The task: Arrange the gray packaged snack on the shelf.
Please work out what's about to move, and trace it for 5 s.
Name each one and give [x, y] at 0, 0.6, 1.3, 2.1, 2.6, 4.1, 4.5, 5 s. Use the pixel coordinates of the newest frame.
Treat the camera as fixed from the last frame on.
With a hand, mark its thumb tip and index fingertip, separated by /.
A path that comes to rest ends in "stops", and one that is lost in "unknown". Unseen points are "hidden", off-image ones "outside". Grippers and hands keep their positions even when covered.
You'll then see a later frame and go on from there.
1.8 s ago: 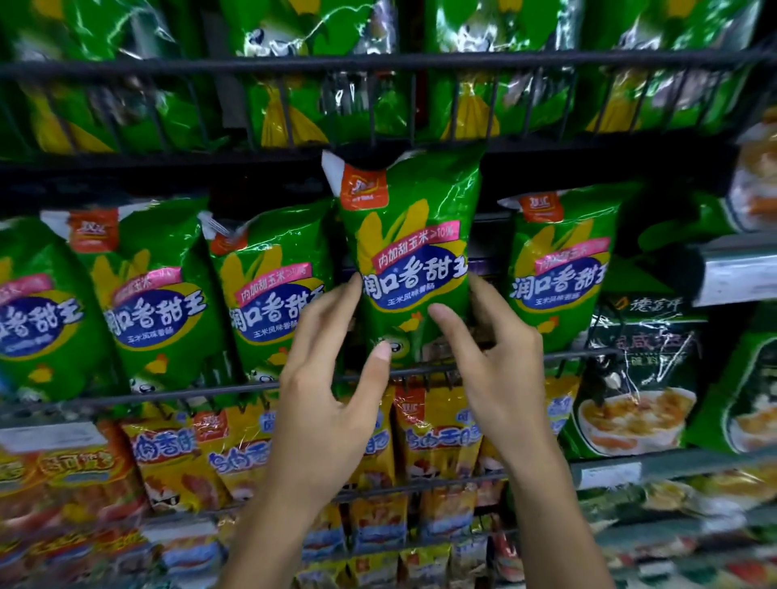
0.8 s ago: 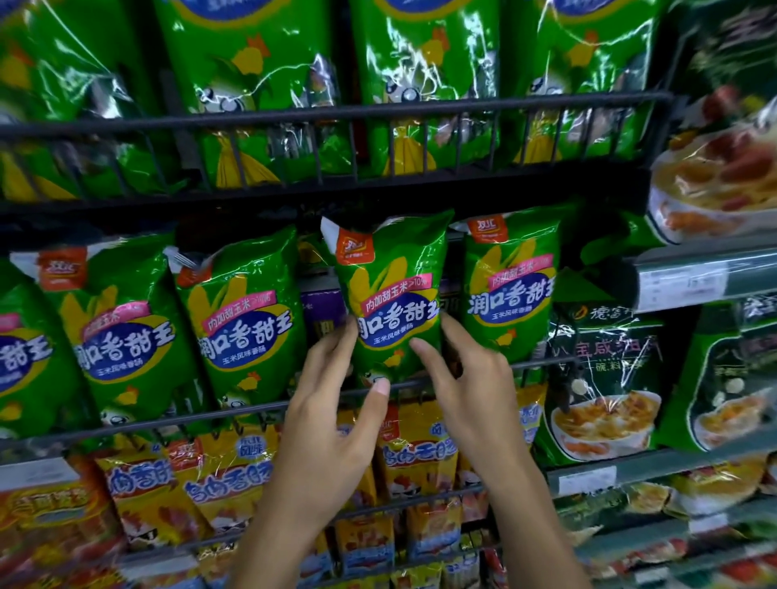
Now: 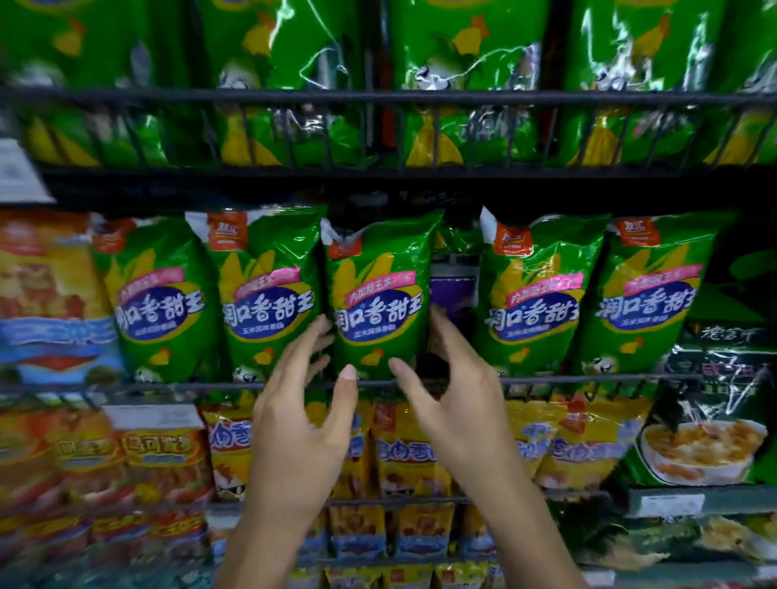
green corn sausage bag: [380, 298] [395, 284] [398, 294] [414, 299] [418, 307] stops
green corn sausage bag: [265, 295] [265, 295] [265, 295] [265, 295] [265, 295] [285, 295] stops
green corn sausage bag: [158, 304] [158, 304] [158, 304] [158, 304] [158, 304] [158, 304] [158, 304] [175, 299]
left hand: [352, 368]/[327, 310] [355, 367]/[343, 297] [363, 371]/[356, 310] [387, 378]/[378, 321] [248, 381]/[234, 323] [222, 394]/[217, 324] [109, 376]/[91, 318] [88, 386]/[72, 313]
right hand: [390, 359]/[420, 299] [402, 327]/[432, 291] [406, 338]/[434, 302] [421, 346]/[446, 307] [335, 384]/[357, 314] [285, 358]/[337, 300] [161, 369]/[200, 302] [173, 342]/[203, 296]

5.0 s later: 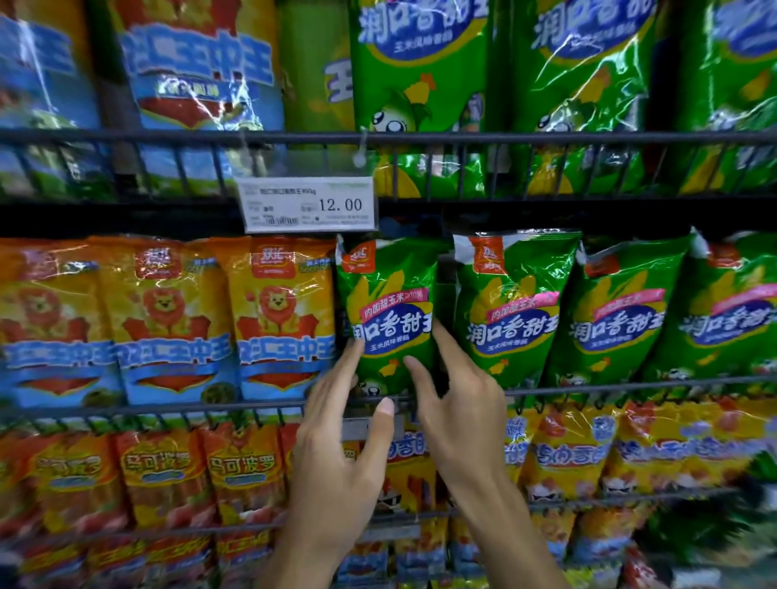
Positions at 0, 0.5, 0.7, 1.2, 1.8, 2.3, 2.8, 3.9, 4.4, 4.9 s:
orange and blue lion sausage bag: [51, 325] [51, 325] [51, 325] [51, 325] [51, 325] [51, 325] [51, 325] [51, 325] [23, 328] [61, 329]
left hand: [393, 397]/[363, 330] [331, 420]/[329, 367] [282, 422]/[282, 369] [234, 411]/[233, 349] [210, 414]/[211, 349] [241, 409]/[231, 341] [253, 417]/[257, 354] outside outside outside
right hand: [409, 355]/[430, 311] [403, 390]/[429, 334] [338, 407]/[357, 342] [284, 367]/[338, 310] [275, 365]/[328, 307] [281, 352]/[325, 298] [288, 362]/[325, 305] outside outside outside

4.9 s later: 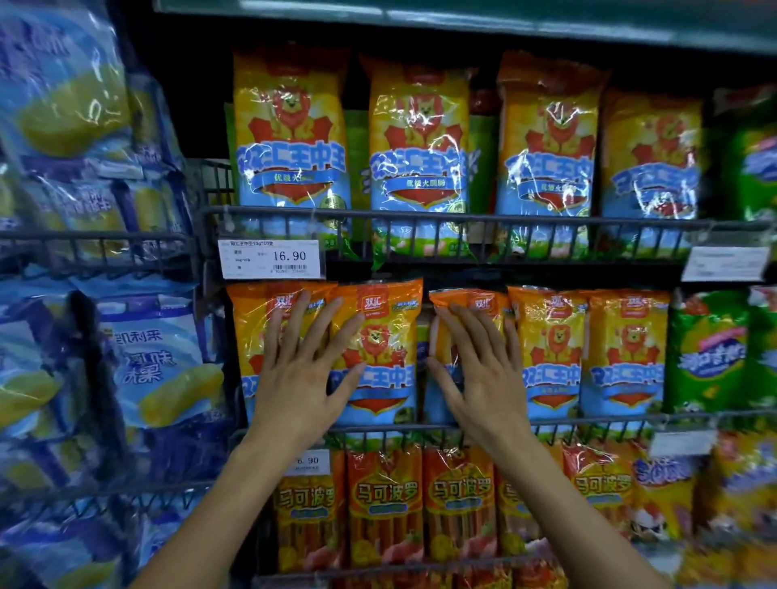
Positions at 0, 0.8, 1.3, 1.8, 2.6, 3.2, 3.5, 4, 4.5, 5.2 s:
left hand: [359, 365]/[355, 315] [415, 358]/[411, 305] [417, 407]/[422, 350] [434, 442]/[434, 384] [437, 447]/[431, 396] [442, 381]/[442, 331] [444, 387]/[441, 334] [455, 549]/[449, 494] [549, 536]/[544, 488] [566, 521]/[559, 471]
right hand: [432, 355]/[450, 308] [424, 361]/[441, 306] [441, 399]/[469, 337] [469, 443]/[484, 394] [466, 429]/[499, 377] [458, 393]/[484, 340] [472, 401]/[487, 349] [520, 554]/[526, 503] [552, 532]/[555, 493] [587, 514]/[590, 471]

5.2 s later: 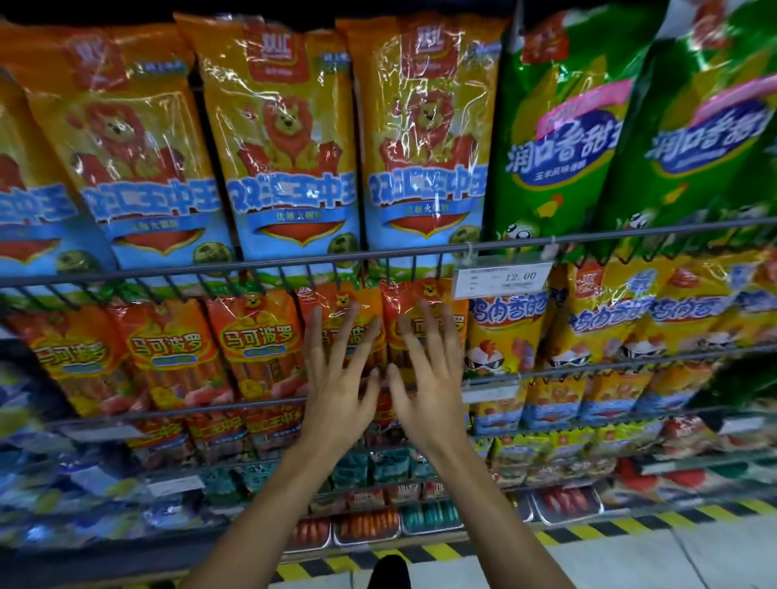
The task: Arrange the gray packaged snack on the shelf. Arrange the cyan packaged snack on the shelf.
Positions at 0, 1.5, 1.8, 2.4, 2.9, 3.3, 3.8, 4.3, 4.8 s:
left hand: [377, 364]/[371, 316] [181, 410]/[167, 365] [169, 419]/[158, 370] [144, 422]/[132, 376] [137, 460]/[152, 422] [220, 438]/[236, 401] [471, 402]/[486, 370] [582, 335]/[547, 314] [582, 330]/[551, 318]
right hand: [394, 358]/[406, 314] [307, 386]/[315, 334] [287, 387]/[297, 334] [220, 418]/[216, 366] [265, 446]/[259, 407] [349, 454]/[357, 412] [569, 370]/[591, 343] [622, 343]/[629, 330] [636, 334]/[638, 328]

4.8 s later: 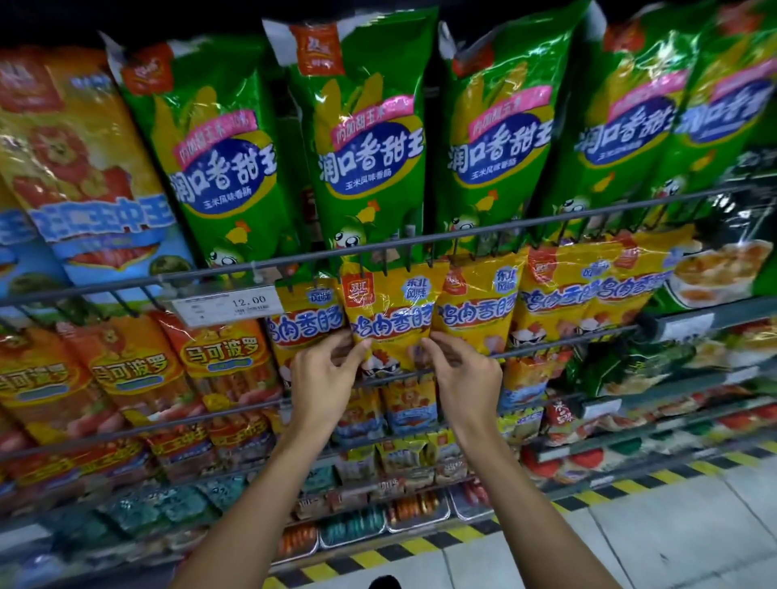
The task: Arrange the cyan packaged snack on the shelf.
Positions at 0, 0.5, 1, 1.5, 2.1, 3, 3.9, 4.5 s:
left hand: [370, 342]/[352, 331] [379, 358]/[367, 312] [395, 358]/[373, 304] [367, 362]/[353, 311] [336, 374]/[320, 322] [403, 403]/[405, 348] [506, 330]/[510, 278] [585, 318]/[589, 266]
right hand: [425, 342]/[434, 334] [423, 344]/[430, 312] [398, 352]/[418, 300] [384, 357]/[394, 304] [355, 363]/[360, 309] [463, 362]/[489, 313] [567, 313]/[590, 260] [617, 290]/[642, 246]

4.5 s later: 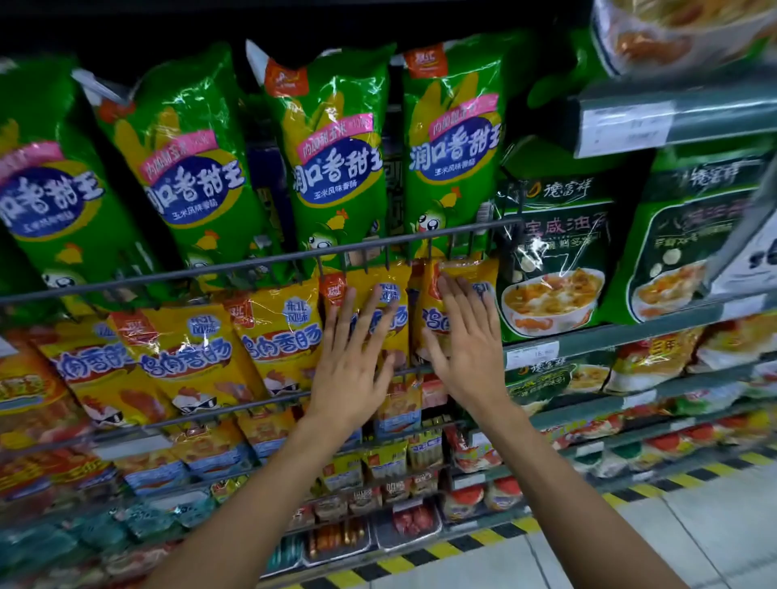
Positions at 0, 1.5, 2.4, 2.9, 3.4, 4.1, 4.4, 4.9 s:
small orange and blue sausage pack: [398, 407] [398, 407] [399, 405] [406, 402] [413, 400] stops
left hand: [395, 351]/[387, 298] [406, 384]/[419, 341] [389, 432]/[368, 409] [397, 410]/[383, 407] [352, 447]/[345, 431] [322, 432]/[311, 423] [324, 449]/[317, 434] [255, 467]/[240, 447]
right hand: [427, 322]/[447, 278] [479, 371]/[488, 342] [414, 419]/[419, 400] [423, 403]/[422, 392] [417, 428]/[416, 419] [355, 422]/[361, 410] [361, 427]/[369, 419] [292, 445]/[302, 425]

